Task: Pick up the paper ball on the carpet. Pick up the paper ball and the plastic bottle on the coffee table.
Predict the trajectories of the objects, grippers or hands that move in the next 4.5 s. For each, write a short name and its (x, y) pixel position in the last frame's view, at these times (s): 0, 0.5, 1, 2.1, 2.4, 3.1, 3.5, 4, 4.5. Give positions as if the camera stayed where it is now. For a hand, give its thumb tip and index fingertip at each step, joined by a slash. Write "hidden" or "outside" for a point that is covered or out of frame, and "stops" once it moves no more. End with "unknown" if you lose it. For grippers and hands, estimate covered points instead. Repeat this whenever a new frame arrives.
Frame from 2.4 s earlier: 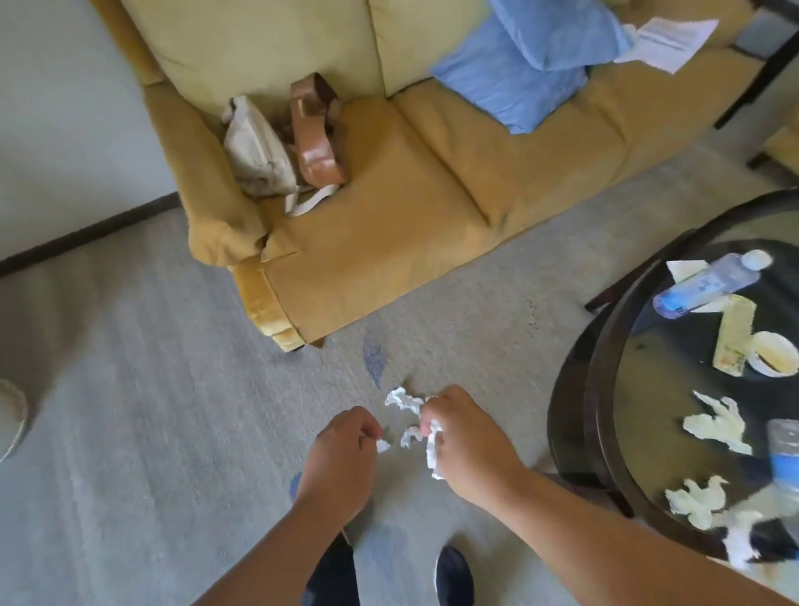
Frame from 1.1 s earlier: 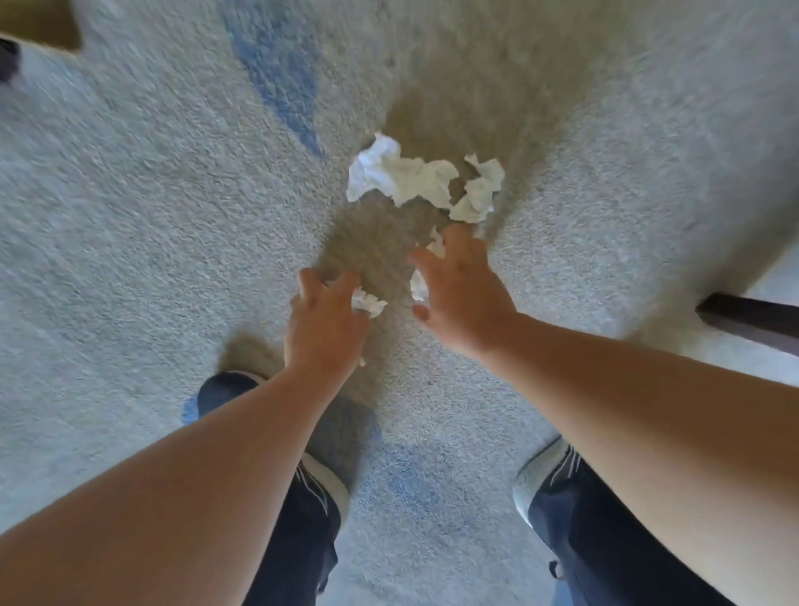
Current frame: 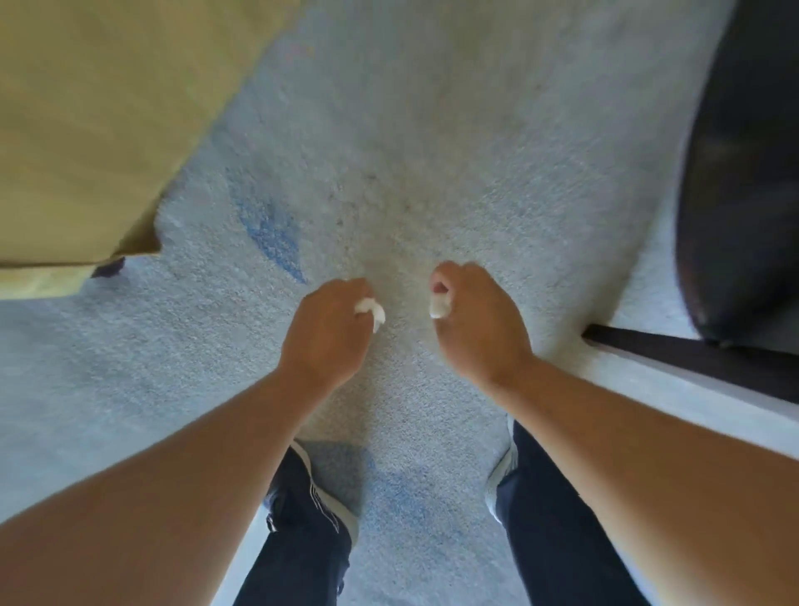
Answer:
wad of crumpled white paper: (372, 311) hidden hidden hidden hidden outside outside hidden hidden

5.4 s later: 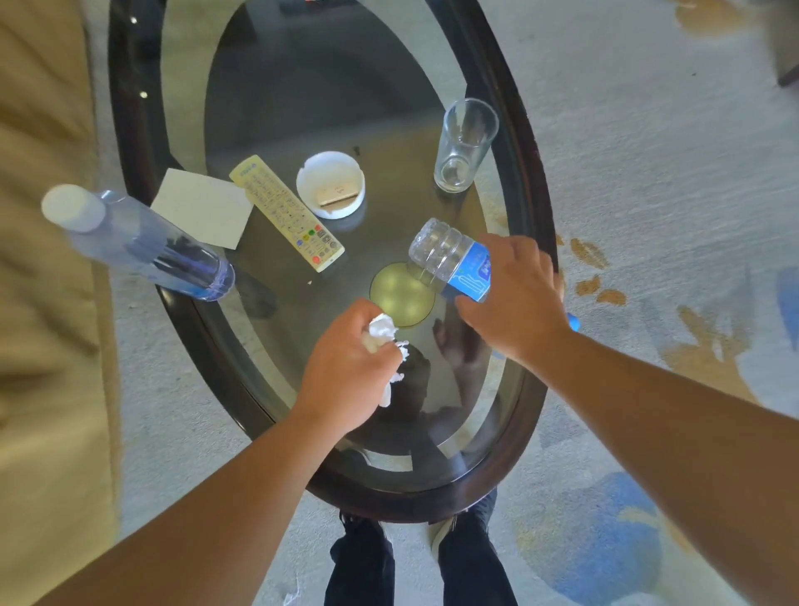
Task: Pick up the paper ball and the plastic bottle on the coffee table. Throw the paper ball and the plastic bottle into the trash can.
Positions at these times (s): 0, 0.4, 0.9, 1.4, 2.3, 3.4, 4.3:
wad of crumpled white paper: (385, 344) (387, 321) (411, 282) hidden hidden hidden hidden
empty plastic bottle with blue cap and label: (477, 271) (468, 275) (499, 275) outside hidden hidden hidden
left hand: (386, 344)/(393, 336) (386, 325)/(397, 316) (421, 296)/(435, 287) unknown
right hand: (460, 296)/(483, 239) (451, 301)/(477, 240) (478, 294)/(517, 245) unknown

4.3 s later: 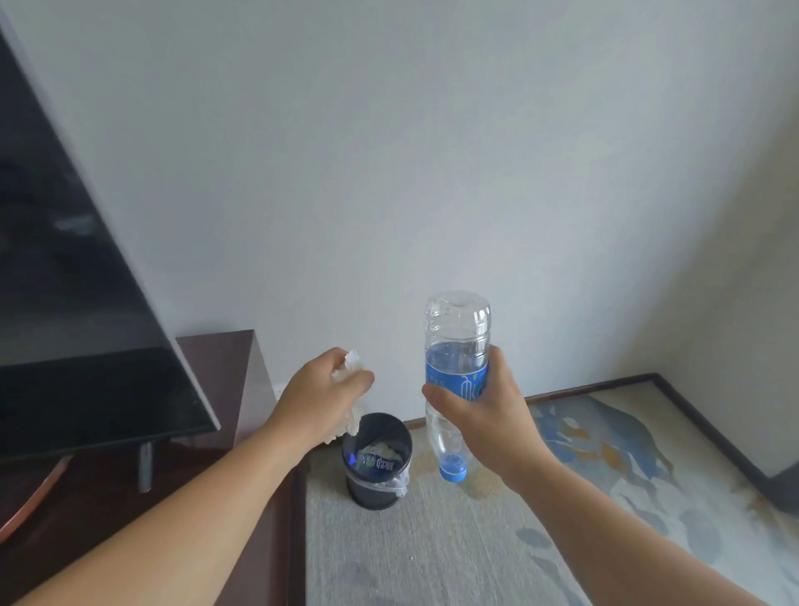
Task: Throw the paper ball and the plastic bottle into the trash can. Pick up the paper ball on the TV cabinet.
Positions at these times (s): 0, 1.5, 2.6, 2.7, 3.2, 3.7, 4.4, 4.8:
wad of crumpled white paper: (348, 390) (379, 442) (391, 397) (391, 397) hidden hidden hidden hidden
empty plastic bottle with blue cap and label: (456, 380) (384, 427) (368, 443) (368, 443) (368, 443) hidden hidden hidden
left hand: (369, 373)/(353, 384) (375, 424)/(367, 428) (375, 365)/(365, 359) (373, 358)/(359, 348) (321, 406)/(293, 387) outside outside unknown
right hand: (426, 386)/(454, 353) (382, 408)/(383, 390) (391, 354)/(383, 341) (388, 348)/(378, 334) (347, 393)/(330, 364) outside/(20, 584) outside unknown

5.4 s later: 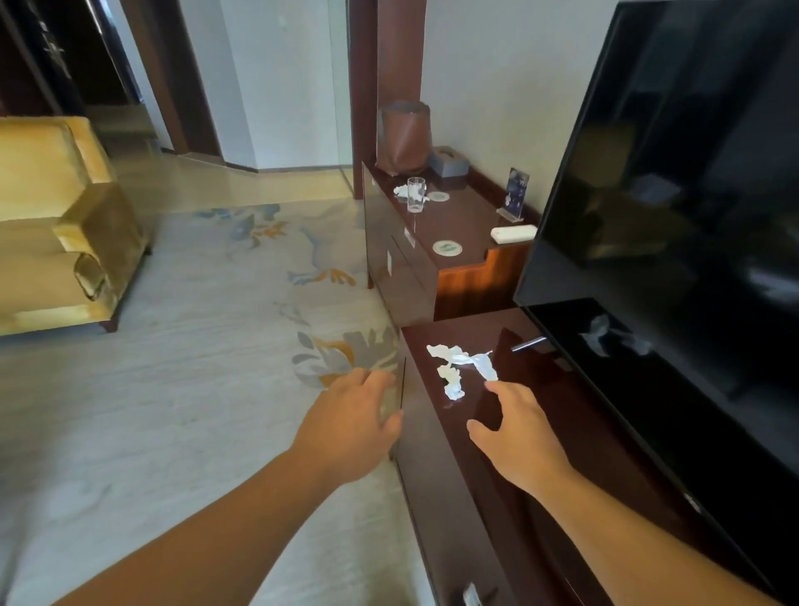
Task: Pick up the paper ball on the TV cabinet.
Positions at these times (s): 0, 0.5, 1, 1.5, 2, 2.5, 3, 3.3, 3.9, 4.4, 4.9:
twisted white paper pieces: (458, 367) (458, 367) (438, 361) (400, 276) (391, 188) (383, 170) (393, 155) (405, 150) (405, 146) (391, 143) (328, 151)
twisted white paper pieces: (407, 192) (407, 192) (407, 192) (407, 192) (407, 192) (407, 192) (407, 192) (407, 192) (413, 194) (399, 174) (373, 148)
left hand: (403, 403)/(398, 369) (417, 344)/(414, 331) (400, 333)/(403, 320) (347, 242)/(351, 234) (348, 167)/(351, 158) (366, 155)/(369, 150) (392, 159)/(399, 155) (406, 173)/(414, 169) (406, 197)/(413, 198) (407, 176)/(402, 171) (378, 154)/(375, 148)
right hand: (470, 417)/(486, 377) (455, 380)/(470, 340) (452, 377)/(444, 360) (406, 270)/(392, 267) (386, 188)/(385, 184) (379, 169)/(376, 170) (388, 151)/(388, 154) (399, 146)/(401, 148) (405, 143)/(404, 144) (391, 138)/(391, 141) (332, 144)/(331, 145)

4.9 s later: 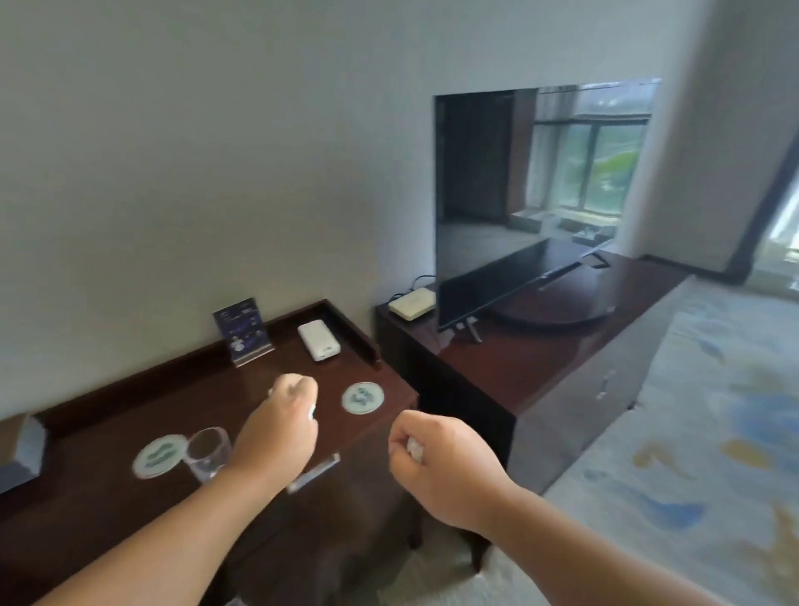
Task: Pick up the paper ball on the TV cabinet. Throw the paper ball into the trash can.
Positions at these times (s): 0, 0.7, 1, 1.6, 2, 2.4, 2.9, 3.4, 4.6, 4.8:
twisted white paper pieces: (415, 449) outside outside outside outside (797, 185) (756, 164) (721, 155) (625, 172) (619, 189)
twisted white paper pieces: (310, 409) hidden hidden hidden hidden (782, 180) (746, 162) (716, 150) (618, 174) (615, 191)
left hand: (307, 412)/(307, 406) outside outside outside outside (773, 185)/(779, 183) (734, 167)/(738, 164) (706, 156)/(712, 149) (616, 178)/(612, 172) (611, 194)/(609, 191)
right hand: (388, 445)/(389, 452) outside outside outside outside outside/(783, 179) (758, 164)/(751, 161) (725, 153)/(715, 151) (627, 170)/(621, 169) (620, 187)/(615, 187)

